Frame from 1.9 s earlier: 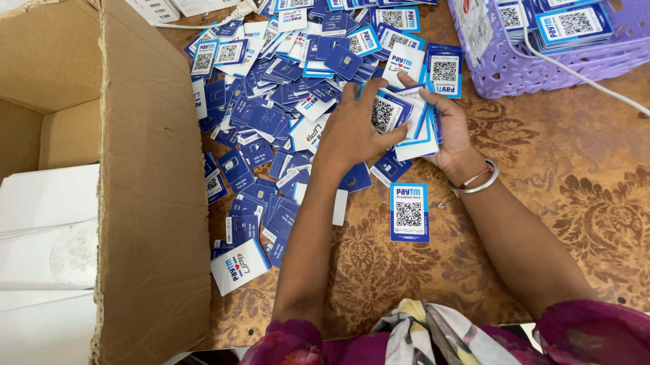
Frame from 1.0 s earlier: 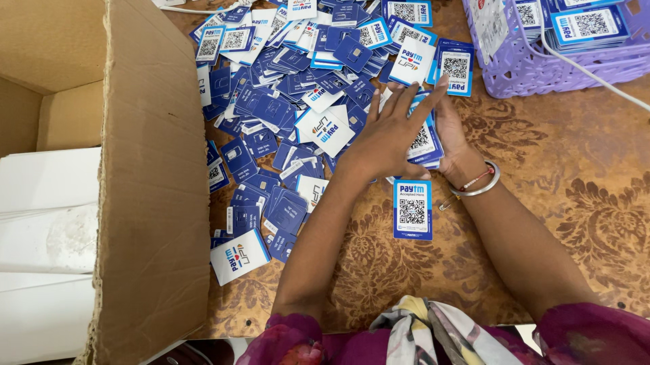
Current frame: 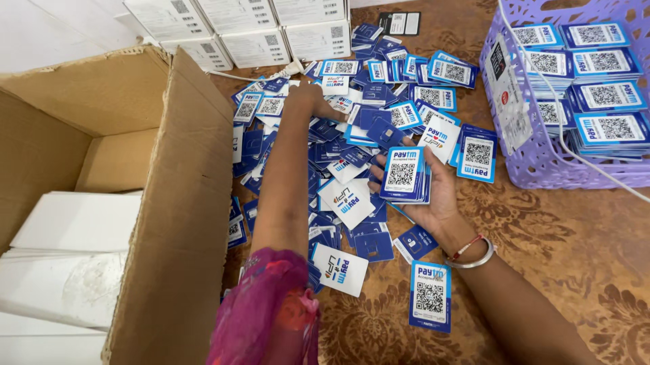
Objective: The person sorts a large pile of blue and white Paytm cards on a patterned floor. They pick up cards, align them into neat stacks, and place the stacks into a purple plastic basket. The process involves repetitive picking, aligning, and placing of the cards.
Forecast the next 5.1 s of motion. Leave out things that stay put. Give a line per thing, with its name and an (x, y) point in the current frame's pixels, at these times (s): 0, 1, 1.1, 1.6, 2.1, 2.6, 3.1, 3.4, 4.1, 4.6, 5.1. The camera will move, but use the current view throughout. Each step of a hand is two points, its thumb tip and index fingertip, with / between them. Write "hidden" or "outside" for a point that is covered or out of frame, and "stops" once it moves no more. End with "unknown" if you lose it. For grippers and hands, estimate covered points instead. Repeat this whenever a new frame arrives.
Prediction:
stack of Paytm QR cards: (405, 174) (404, 178) (403, 176) (402, 176) (407, 171) (401, 185) (410, 169) (533, 121) (541, 125) (516, 132) (544, 117)
small bunch of Paytm QR cards: (333, 87) (346, 77) (345, 74) (370, 130) hidden hidden hidden hidden hidden hidden hidden
left hand: (345, 122)/(316, 95) (327, 100)/(330, 98) (329, 97)/(331, 97) (376, 144)/(340, 77) (421, 200)/(404, 133) (401, 228)/(437, 146) (432, 208)/(418, 138) (485, 198)/(493, 141) (543, 187)/(590, 159) (541, 187)/(588, 157) (546, 186)/(594, 154)
right hand: (430, 146)/(403, 139) (427, 149)/(403, 142) (427, 150)/(403, 141) (433, 151)/(397, 146) (414, 168)/(405, 155) (426, 159)/(393, 158) (436, 152)/(413, 142) (550, 140)/(533, 104) (566, 161)/(547, 108) (534, 134)/(522, 124) (560, 145)/(553, 95)

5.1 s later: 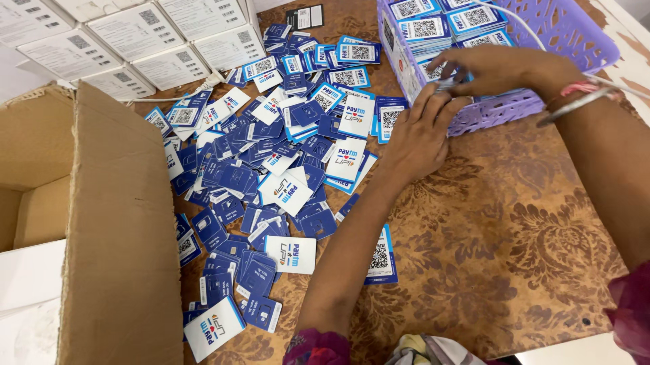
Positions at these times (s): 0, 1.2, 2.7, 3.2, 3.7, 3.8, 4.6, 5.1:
stack of Paytm QR cards: (443, 77) (465, 106) stops
thick stack of Paytm QR cards: (357, 52) (344, 50) (306, 198) (322, 209) (317, 206) (319, 205) (309, 202) (337, 222)
left hand: (443, 134)/(465, 97) (306, 53)/(295, 60) (301, 199)/(291, 155) (337, 253)/(307, 172) (323, 248)/(307, 182) (322, 243)/(305, 183) (306, 239)/(288, 172) (340, 260)/(333, 192)
right hand: (446, 97)/(430, 56) (353, 58)/(358, 32) (320, 151)/(271, 175) (319, 171)/(295, 174) (327, 169)/(293, 188) (322, 174)/(295, 189) (339, 154)/(332, 148) (322, 181)/(304, 192)

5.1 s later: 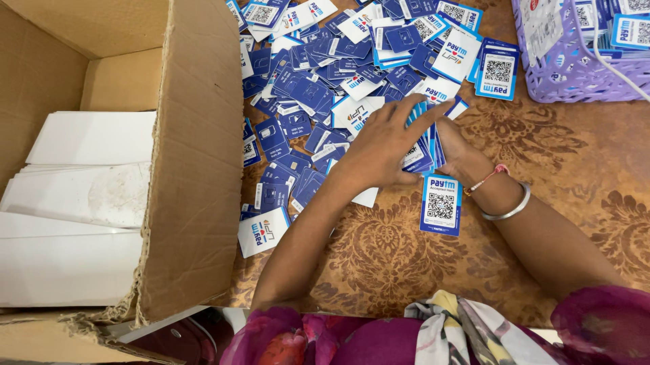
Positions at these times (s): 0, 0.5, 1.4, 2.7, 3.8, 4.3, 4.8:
thick stack of Paytm QR cards: (424, 145) (428, 139) (414, 118) (446, 88) (461, 83) (453, 91) (455, 86)
white Paytm UPI cards: hidden hidden hidden (369, 17) (457, 73) (449, 94) (452, 87)
left hand: (418, 183)/(449, 102) (420, 182)/(441, 102) (416, 160)/(409, 69) (404, 45)/(375, 47) (435, 103)/(444, 81) (453, 136)/(461, 67) (396, 66)/(405, 47)
right hand: (419, 98)/(390, 108) (438, 78)/(384, 100) (427, 89)/(396, 96) (470, 62)/(442, 58) (494, 50)/(457, 47) (483, 56)/(451, 46) (486, 55)/(461, 47)

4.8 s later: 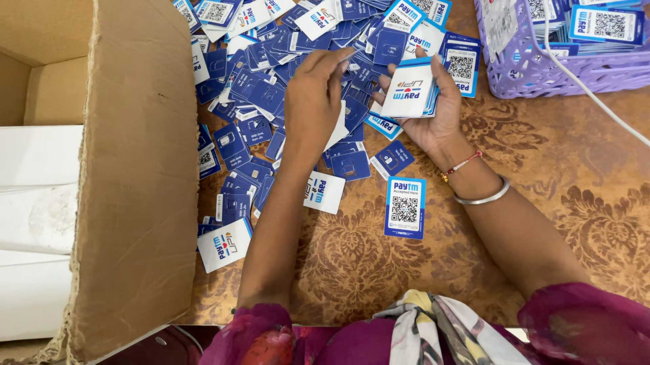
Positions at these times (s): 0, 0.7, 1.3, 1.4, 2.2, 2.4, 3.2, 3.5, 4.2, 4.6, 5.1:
thick stack of Paytm QR cards: (411, 89) (416, 118) (503, 75) (502, 76) (476, 79) (470, 83) (465, 78) (466, 78) (467, 77) (473, 76) (473, 74)
small bunch of Paytm QR cards: (461, 66) (461, 66) (468, 43) (470, 40) (414, 20) (437, 58) hidden hidden hidden hidden hidden
few blue and white Paytm cards: hidden (427, 39) hidden hidden hidden hidden (403, 39) (420, 30) (468, 70) hidden hidden
few Paytm QR cards: (431, 8) (431, 8) (431, 8) (431, 8) (431, 8) (431, 8) (431, 8) (431, 8) (431, 8) (431, 8) (435, 22)
left hand: (345, 72)/(354, 53) (407, 167)/(425, 66) (440, 64)/(464, 24) (451, 47)/(474, 13) (412, 12)/outside (429, 50)/(430, 22) (421, 60)/(380, 18) (403, 55)/(390, 40) (462, 60)/(452, 28) (448, 29)/(448, 6) (425, 47)/outside
right hand: (438, 58)/(415, 49) (424, 89)/(400, 85) (541, 49)/(499, 42) (540, 48)/(497, 42) (509, 49)/(471, 44) (508, 42)/(452, 41) (480, 57)/(478, 37) (483, 57)/(479, 44) (502, 48)/(469, 35) (510, 49)/(490, 39) (504, 44)/(484, 35)

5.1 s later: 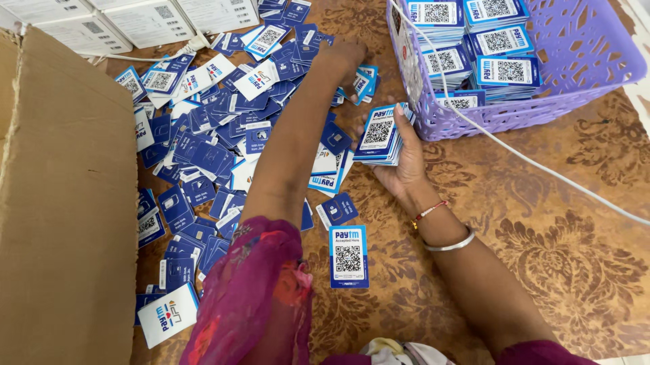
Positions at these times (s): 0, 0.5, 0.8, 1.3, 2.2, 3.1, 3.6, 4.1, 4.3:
thick stack of Paytm QR cards: (383, 134) (377, 140) (379, 151) (378, 149) (367, 154) (351, 185) (346, 181) stops
few Paytm QR cards: (361, 79) (347, 96) (373, 158) hidden hidden hidden hidden hidden hidden
few blue and white Paytm cards: (328, 172) (328, 172) (330, 172) (332, 171) (346, 152) hidden hidden hidden hidden
left hand: (351, 103)/(362, 53) (345, 81)/(335, 52) (379, 140)/(363, 111) (342, 190)/(323, 161) (327, 156)/(323, 127) (352, 233)/(345, 141) (351, 224)/(344, 141) (343, 222)/(344, 144) (345, 222)/(341, 142)
right hand: (401, 109)/(388, 99) (396, 116)/(385, 101) (389, 122)/(373, 115) (383, 135)/(387, 109) (384, 136)/(368, 117) (357, 156)/(337, 147) (353, 149)/(326, 149) (333, 183)/(330, 138) (348, 165)/(330, 149)

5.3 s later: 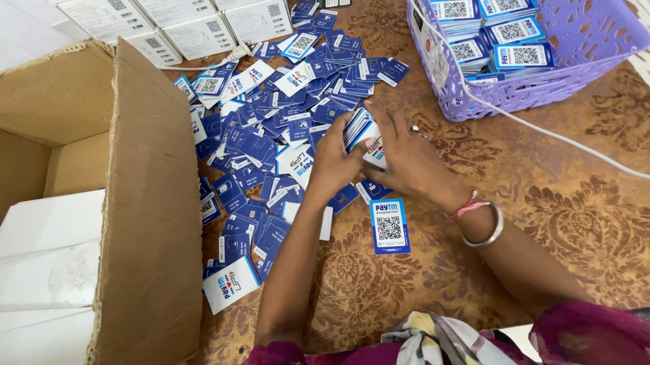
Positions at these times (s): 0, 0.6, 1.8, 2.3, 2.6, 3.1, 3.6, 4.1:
thick stack of Paytm QR cards: (367, 137) (426, 137) (529, 61) (527, 46) (507, 23) (509, 24) (513, 25) (517, 17)
left hand: (374, 140)/(358, 113) (381, 150)/(404, 98) (474, 91)/(468, 77) (476, 90)/(465, 80) (475, 94)/(469, 80) (472, 97)/(471, 82) (475, 97)/(472, 82) (479, 96)/(474, 80)
right hand: (368, 172)/(376, 103) (425, 173)/(402, 101) (536, 76)/(522, 57) (549, 72)/(527, 36) (527, 46)/(507, 9) (526, 48)/outside (535, 47)/(515, 12) (544, 31)/(518, 2)

